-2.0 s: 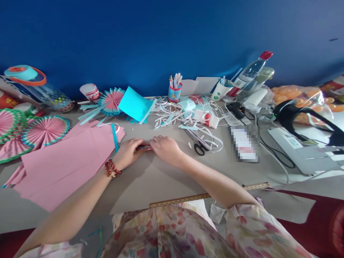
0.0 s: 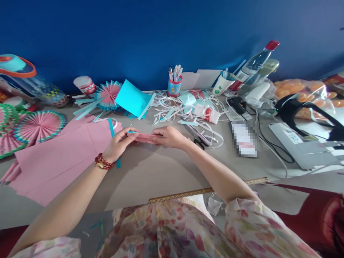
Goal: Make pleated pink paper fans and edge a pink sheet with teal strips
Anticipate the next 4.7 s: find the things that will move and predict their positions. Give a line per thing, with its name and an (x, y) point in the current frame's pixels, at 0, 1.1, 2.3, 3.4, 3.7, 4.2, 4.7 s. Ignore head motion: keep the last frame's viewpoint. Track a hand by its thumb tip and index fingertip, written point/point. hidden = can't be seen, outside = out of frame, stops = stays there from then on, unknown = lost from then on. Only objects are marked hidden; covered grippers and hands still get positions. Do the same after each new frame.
pleated pink paper strip with teal edge: (148, 138) (145, 136) (139, 149) (138, 155) (138, 154) (139, 152) (140, 152)
left hand: (138, 134)/(137, 134) (134, 131)/(131, 135) (146, 144)/(143, 149) (148, 142)/(147, 149) (148, 143)/(147, 152) (147, 146)/(144, 153) (146, 147)/(144, 154)
right hand: (150, 139)/(157, 143) (154, 134)/(161, 136) (146, 140)/(154, 144) (144, 142)/(154, 144) (144, 144)/(155, 145) (145, 145)/(156, 148) (145, 146)/(156, 148)

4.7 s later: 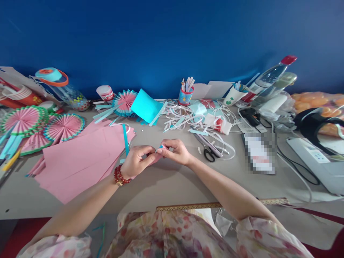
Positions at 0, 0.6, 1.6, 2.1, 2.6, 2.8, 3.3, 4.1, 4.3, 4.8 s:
pleated pink paper strip with teal edge: (152, 158) (152, 157) (159, 147) (159, 146) (158, 143) (160, 148) (163, 151) (165, 153) (163, 153) (159, 153)
left hand: (158, 153)/(156, 161) (160, 150)/(156, 158) (155, 147)/(144, 154) (155, 145)/(143, 152) (152, 143)/(152, 145) (154, 145)/(154, 145) (153, 148)/(153, 150) (161, 157)/(162, 158) (160, 155)/(160, 156) (155, 151)/(153, 152)
right hand: (157, 152)/(167, 155) (161, 141)/(167, 150) (168, 131)/(173, 139) (170, 129)/(172, 137) (168, 133)/(167, 131) (169, 144)/(168, 144) (172, 149)/(173, 151) (170, 155)/(171, 157) (169, 155)/(169, 156) (165, 150)/(167, 150)

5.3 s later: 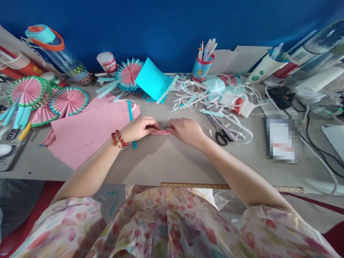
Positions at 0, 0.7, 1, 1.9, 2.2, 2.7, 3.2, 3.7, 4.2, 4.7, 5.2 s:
pleated pink paper strip with teal edge: (162, 133) (162, 133) (162, 134) (162, 134) (162, 135) (161, 135) (165, 134) (167, 133) (167, 134) (169, 133) (171, 133)
left hand: (158, 129)/(158, 132) (158, 131)/(158, 133) (158, 132)/(157, 133) (158, 132)/(156, 134) (158, 132)/(157, 134) (156, 132)/(158, 133) (157, 134)/(161, 136) (157, 134)/(161, 136) (157, 134)/(161, 136) (157, 135)/(172, 134) (157, 135)/(172, 133)
right hand: (169, 129)/(172, 128) (169, 130)/(173, 129) (166, 132)/(170, 131) (169, 131)/(169, 131) (168, 130)/(169, 131) (170, 131)/(169, 130) (177, 129)/(178, 130) (182, 129)/(183, 131) (182, 130)/(183, 131) (182, 130)/(183, 130) (188, 129)/(189, 129)

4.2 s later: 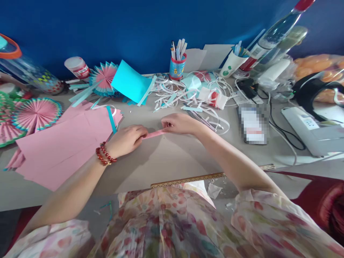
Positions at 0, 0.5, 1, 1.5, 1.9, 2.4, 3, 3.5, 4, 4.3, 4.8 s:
pleated pink paper strip with teal edge: (152, 135) (153, 134) (155, 133) (156, 133) (156, 134) (158, 132) (156, 131) (155, 132) (155, 142) (152, 148) (149, 151)
left hand: (141, 136)/(146, 138) (142, 138)/(156, 134) (142, 137)/(156, 134) (141, 138)/(156, 134) (142, 137)/(158, 133) (148, 140)/(153, 133) (145, 132)/(146, 133) (150, 134)/(151, 139) (158, 140)/(155, 143) (156, 135)/(158, 142) (157, 140)/(160, 146)
right hand: (165, 129)/(166, 130) (165, 129)/(167, 129) (171, 127)/(173, 127) (171, 128)/(174, 127) (169, 129)/(169, 128) (171, 130)/(170, 131) (166, 128)/(167, 129) (164, 129)/(165, 128) (166, 124)/(163, 121) (161, 130)/(159, 126) (163, 139)/(160, 133)

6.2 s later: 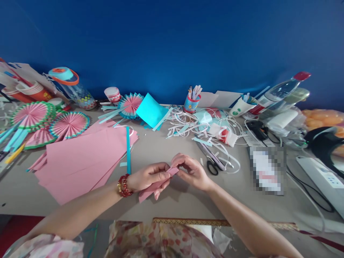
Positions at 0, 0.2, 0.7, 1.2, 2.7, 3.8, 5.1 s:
left hand: (169, 174)/(169, 179) (172, 172)/(168, 178) (172, 169)/(169, 179) stops
right hand: (176, 171)/(173, 170) (175, 170)/(173, 169) (173, 170)/(173, 166) (174, 169)/(173, 168) (176, 162)/(172, 163) (172, 163)/(174, 169) (174, 159)/(177, 165)

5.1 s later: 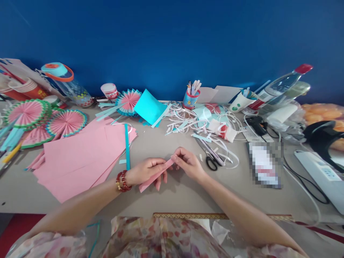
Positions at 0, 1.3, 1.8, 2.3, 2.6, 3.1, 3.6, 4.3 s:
pleated pink paper strip with teal edge: (158, 174) (169, 161) (178, 153) (175, 159) (164, 162) stops
left hand: (169, 164)/(170, 172) (169, 163)/(170, 173) (166, 160)/(165, 164) (162, 160)/(160, 161) (165, 164)/(165, 159) (166, 163)/(166, 161) stops
right hand: (173, 156)/(176, 161) (173, 157)/(171, 158) (182, 150)/(180, 151) (179, 159)/(177, 145) (169, 161)/(170, 168) (170, 162)/(172, 168) (170, 162)/(171, 167) (169, 164)/(167, 165)

